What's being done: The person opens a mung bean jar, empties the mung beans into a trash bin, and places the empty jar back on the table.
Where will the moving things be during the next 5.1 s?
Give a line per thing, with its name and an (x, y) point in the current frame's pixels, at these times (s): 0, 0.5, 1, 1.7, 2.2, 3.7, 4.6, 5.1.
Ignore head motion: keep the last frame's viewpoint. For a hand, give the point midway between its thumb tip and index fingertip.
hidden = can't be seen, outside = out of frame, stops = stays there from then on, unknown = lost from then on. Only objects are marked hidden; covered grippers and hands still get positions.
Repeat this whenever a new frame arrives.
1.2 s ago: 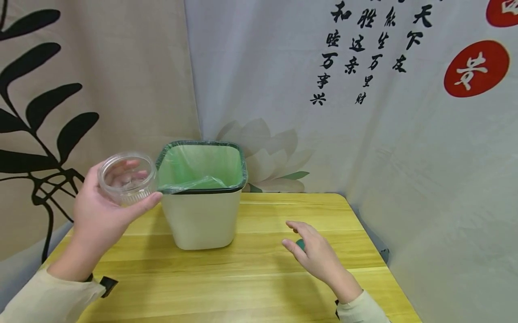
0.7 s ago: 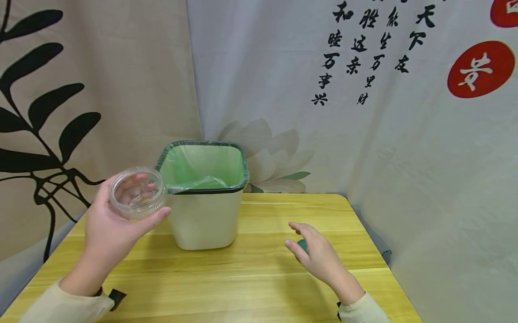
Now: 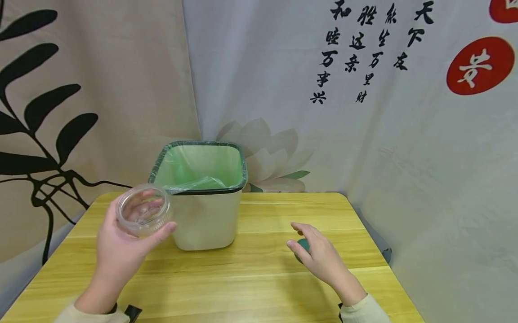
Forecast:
clear plastic jar: (145, 211) (155, 225) (166, 232) (176, 239) (180, 244) (191, 258) (210, 271) (213, 271)
left hand: (155, 208) (165, 222) (175, 228) (184, 236) (187, 240) (196, 254) (214, 269) (217, 270)
right hand: (285, 233) (287, 232) (288, 233) (292, 234) (294, 237) (300, 247) unknown

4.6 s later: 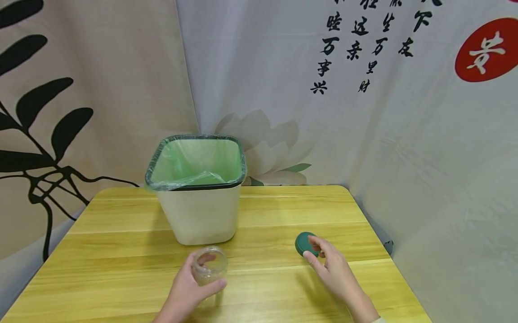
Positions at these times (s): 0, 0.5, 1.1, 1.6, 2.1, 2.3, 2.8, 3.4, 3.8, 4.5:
clear plastic jar: (210, 266) (213, 267) (229, 262) (236, 257) (243, 257) (246, 254) (252, 251) (258, 246) (262, 242) (267, 238)
left hand: (214, 265) (217, 266) (231, 261) (237, 257) (243, 257) (246, 256) (251, 253) (258, 247) (261, 242) (264, 237)

